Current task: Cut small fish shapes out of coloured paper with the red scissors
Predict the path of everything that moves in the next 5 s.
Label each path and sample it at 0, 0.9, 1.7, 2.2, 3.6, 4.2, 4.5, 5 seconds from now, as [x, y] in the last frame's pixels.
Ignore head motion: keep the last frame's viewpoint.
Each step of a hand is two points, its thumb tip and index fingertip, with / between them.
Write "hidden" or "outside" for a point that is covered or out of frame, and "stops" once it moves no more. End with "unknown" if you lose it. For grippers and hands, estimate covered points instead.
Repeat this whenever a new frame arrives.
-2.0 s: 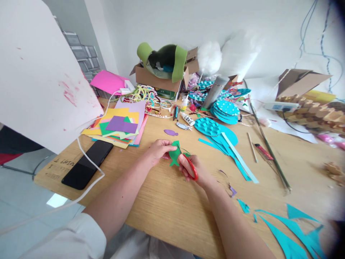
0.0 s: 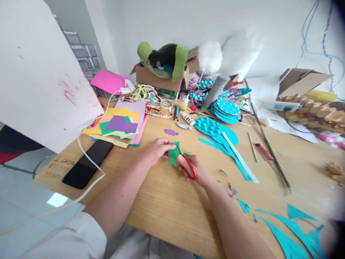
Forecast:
red scissors: [187, 162] [187, 162] [187, 162] [187, 162] [188, 163] [188, 160] [190, 159] [199, 152]
left hand: [177, 148]/[176, 148] [177, 147]/[176, 148] [177, 149]/[175, 149] [177, 148]/[176, 149] [177, 149]/[175, 150] [179, 151]/[178, 151] [181, 150]/[179, 150] [181, 154]/[178, 152]
right hand: [176, 154]/[181, 171] [176, 154]/[181, 171] [176, 155]/[181, 171] [176, 155]/[182, 171] [175, 157]/[182, 173] [177, 154]/[183, 170] [178, 151]/[184, 167] [189, 144]/[189, 157]

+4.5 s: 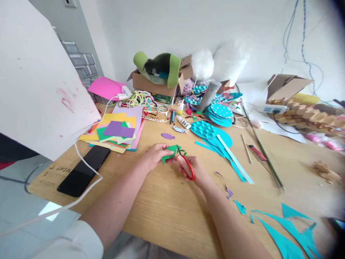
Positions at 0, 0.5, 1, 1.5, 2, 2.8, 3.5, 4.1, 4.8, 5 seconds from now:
red scissors: [186, 162] [194, 155] [192, 156] [190, 157] [186, 158] [191, 157] [191, 157] [191, 157] [195, 156] [195, 156]
green paper fish: [171, 152] [173, 153] [175, 151] [177, 146] [172, 143] [179, 149] [180, 149] stops
left hand: [177, 153]/[176, 153] [177, 158]/[175, 156] [176, 151]/[170, 147] [180, 154]/[177, 155] [176, 149]/[172, 151] [178, 156]/[175, 156] [178, 155]/[174, 156] [176, 153]/[173, 154] [176, 151]/[173, 151] [177, 150]/[173, 150]
right hand: [175, 155]/[181, 170] [185, 148]/[185, 160] [181, 154]/[183, 162] [178, 154]/[181, 162] [177, 152]/[177, 164] [179, 155]/[181, 162] [179, 155]/[181, 163] [178, 154]/[181, 164] [182, 153]/[183, 162] [182, 153]/[183, 163]

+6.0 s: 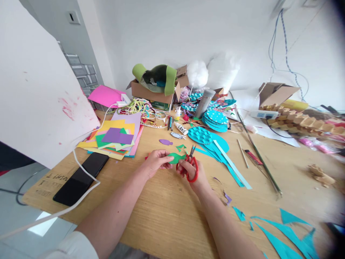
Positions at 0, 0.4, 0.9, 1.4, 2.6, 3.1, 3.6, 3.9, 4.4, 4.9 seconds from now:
red scissors: [191, 162] [192, 161] [187, 164] [180, 165] [178, 170] stops
green paper fish: [175, 158] [175, 161] [171, 157] [167, 155] stops
left hand: [176, 158]/[173, 159] [177, 162]/[173, 163] [175, 157]/[171, 157] [171, 155]/[167, 154] [173, 157]/[171, 158] stops
right hand: [178, 160]/[179, 170] [180, 158]/[180, 166] [174, 161]/[177, 172] [181, 156]/[171, 172] [166, 167]/[169, 177] [166, 167]/[171, 177] stops

